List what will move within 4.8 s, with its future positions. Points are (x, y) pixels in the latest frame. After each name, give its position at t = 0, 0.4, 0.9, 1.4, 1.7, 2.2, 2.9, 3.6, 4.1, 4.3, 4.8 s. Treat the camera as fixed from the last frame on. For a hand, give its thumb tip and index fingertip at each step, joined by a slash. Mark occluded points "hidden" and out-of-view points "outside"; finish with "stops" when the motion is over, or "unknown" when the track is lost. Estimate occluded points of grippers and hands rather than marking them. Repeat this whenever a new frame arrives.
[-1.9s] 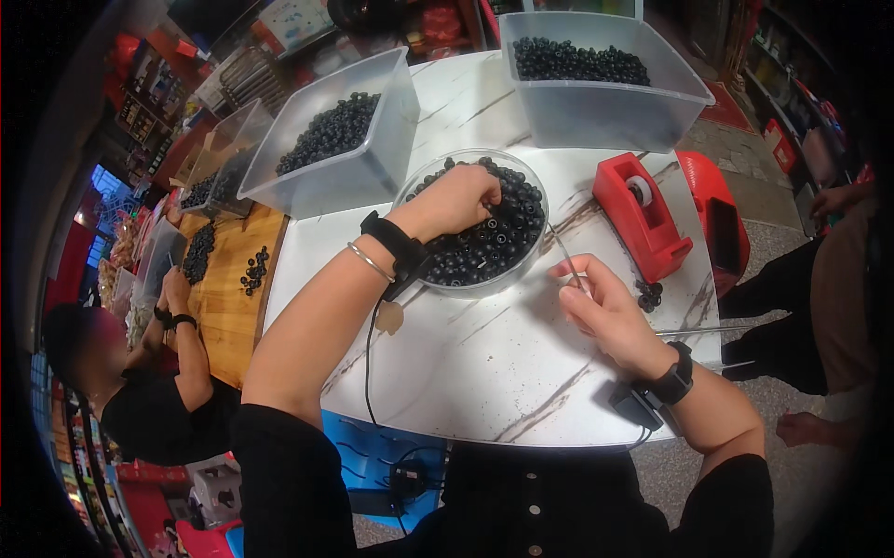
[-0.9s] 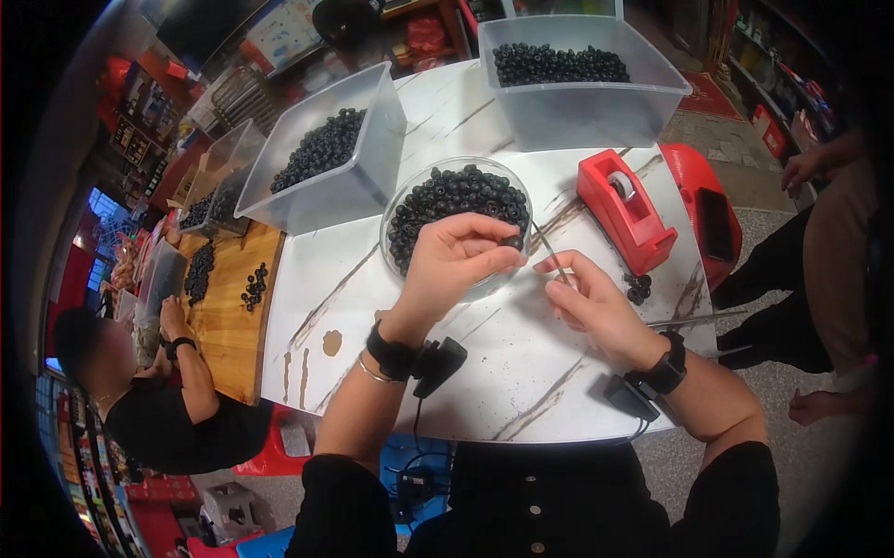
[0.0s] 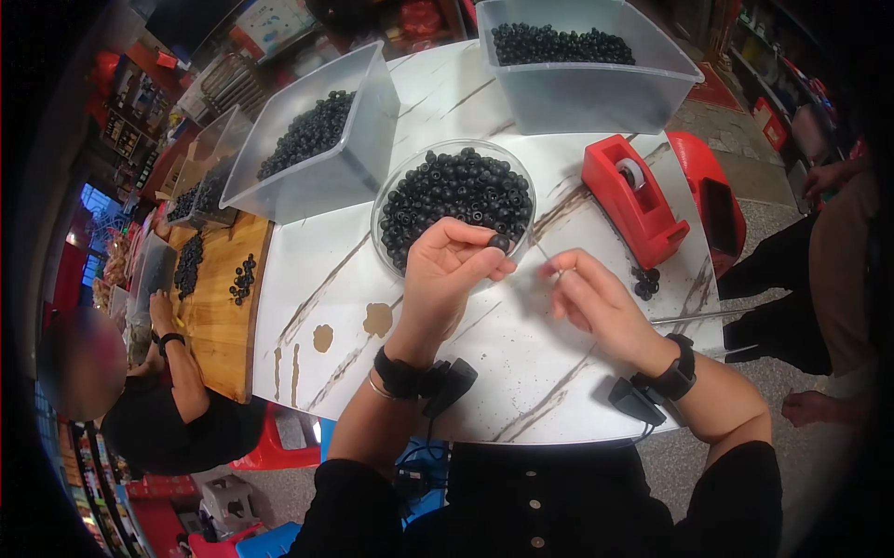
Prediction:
small knife with pink handle: (559, 276) (547, 288) (547, 294) (546, 284) (568, 291) (576, 280) stops
black plastic bead: (499, 243) (532, 270) (534, 280) (531, 280) (546, 299) (491, 285) (514, 289) (524, 292) (452, 235) (434, 224) hidden
left hand: (495, 256)/(489, 237) (523, 281)/(515, 265) (523, 287)/(522, 269) (524, 292)/(516, 279) (537, 311)/(533, 292) (486, 300)/(481, 256) (499, 295)/(502, 274) (519, 309)/(519, 283) (441, 238)/(453, 203) (422, 203)/(449, 189) (456, 225)/(459, 208)
right hand: (563, 280)/(543, 277) (559, 300)/(540, 266) (559, 306)/(542, 279) (557, 301)/(539, 276) (556, 305)/(546, 281) (565, 298)/(558, 276) (566, 293)/(554, 280) (559, 300)/(546, 286) stops

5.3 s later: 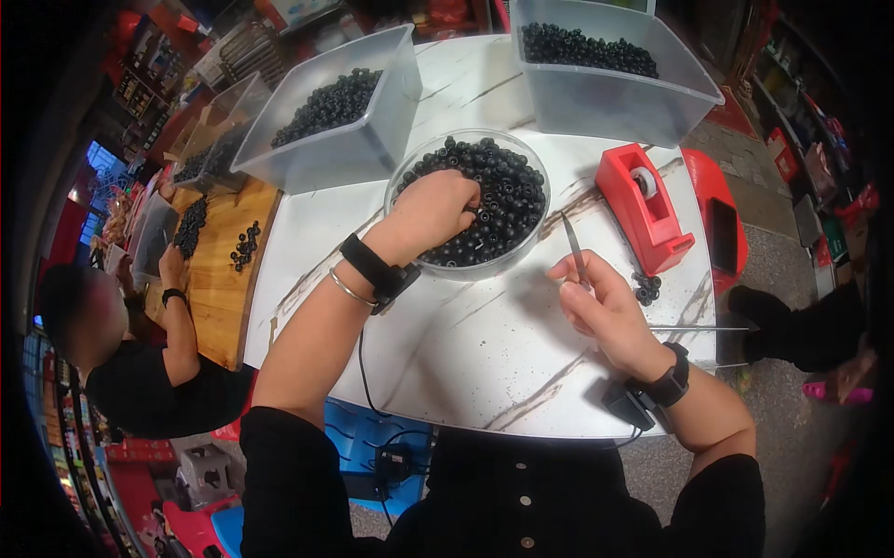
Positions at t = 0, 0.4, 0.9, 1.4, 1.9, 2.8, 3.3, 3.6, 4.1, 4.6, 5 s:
small knife with pink handle: (581, 271) (585, 273) (584, 277) (580, 272) (557, 291) (556, 290) (554, 297) (554, 291) (568, 279) (585, 266) (591, 253)
black plastic bead: hidden (542, 252) (551, 284) (552, 290) (546, 273) (543, 277) (541, 279) (543, 294) (551, 304) (538, 277) (534, 276)
left hand: (468, 216)/(467, 205) (529, 248)/(548, 235) (546, 299)/(554, 271) (542, 308)/(547, 281) (540, 287)/(533, 272) (534, 291)/(532, 274) (526, 285)/(527, 274) (531, 284)/(535, 278) (544, 303)/(549, 293) (527, 282)/(544, 269) (517, 201)/(519, 213)
right hand: (564, 290)/(553, 280) (564, 290)/(556, 280) (558, 300)/(563, 289) (574, 287)/(566, 285) (563, 303)/(556, 274) (564, 301)/(548, 266) (558, 311)/(546, 268) (559, 309)/(548, 270) (562, 295)/(549, 267) (570, 286)/(559, 255) (578, 266)/(564, 247)

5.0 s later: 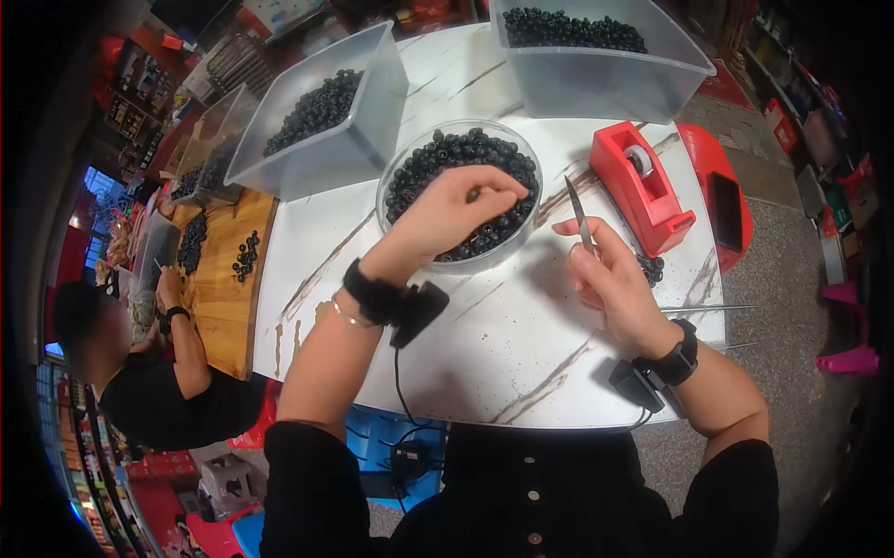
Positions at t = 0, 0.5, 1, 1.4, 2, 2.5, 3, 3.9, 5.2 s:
small knife with pink handle: (587, 239) (583, 241) (586, 254) (581, 260) (564, 263) (553, 281) (554, 279) (555, 283) (576, 273)
black plastic bead: (529, 267) (524, 267) (519, 266) (520, 279) (511, 269) (506, 265) (510, 269) hidden hidden
black plastic bead: hidden hidden (549, 267) (551, 280) (545, 270) (541, 261) (544, 265) (537, 264) (546, 289)
left hand: (507, 191)/(510, 202) (521, 211)/(513, 200) (540, 285)/(542, 265) (547, 296)/(544, 277) (541, 283)/(536, 263) (536, 274)/(528, 258) (537, 276)/(531, 264) (520, 261)/(533, 262) (537, 270)/(538, 289)
right hand: (574, 253)/(559, 234) (570, 254)/(554, 237) (562, 279)/(564, 276) (558, 285)/(564, 287) (575, 264)/(553, 265) (558, 295)/(553, 265) (561, 295)/(552, 270) (552, 300)/(544, 253) (560, 286)/(549, 278)

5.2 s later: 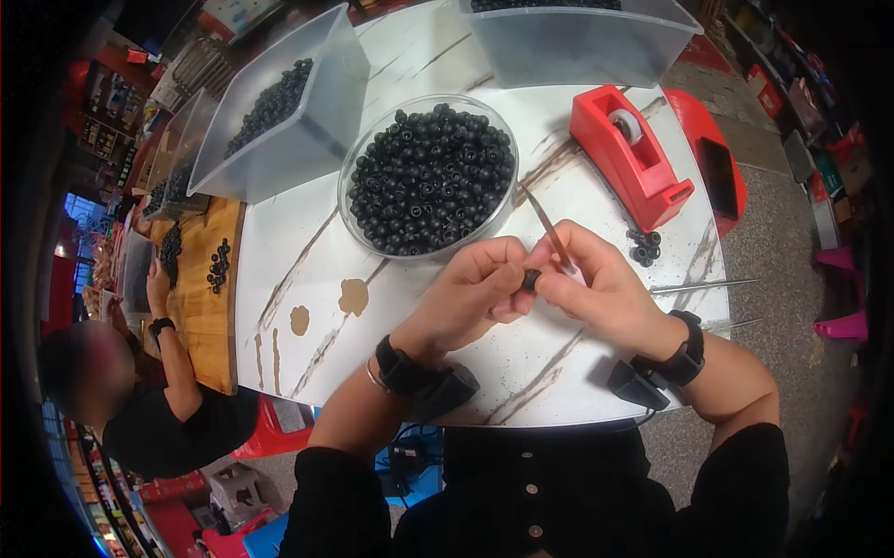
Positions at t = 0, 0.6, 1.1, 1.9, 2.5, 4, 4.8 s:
small knife with pink handle: (564, 259) (571, 244) (581, 243) (601, 225) (580, 228) (575, 238) (534, 248)
left hand: (519, 258)/(522, 279) (523, 284)/(519, 270) (526, 286)/(529, 270) (310, 102)/(318, 111) (414, 173)/(420, 139) (511, 255)/(520, 214) (507, 262)/(513, 223)
right hand: (547, 276)/(534, 266) (546, 263)/(541, 262) (546, 274)/(552, 273) (569, 236)/(575, 244) (550, 250)/(551, 256) (576, 231)/(534, 242) (554, 265)/(533, 246)

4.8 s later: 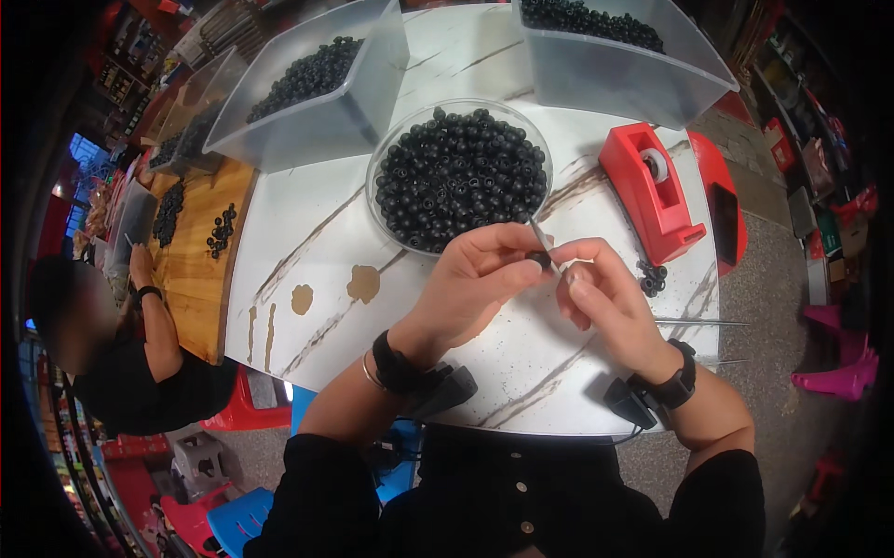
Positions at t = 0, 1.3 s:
left hand: (531, 273)/(543, 237) (536, 274)/(538, 257)

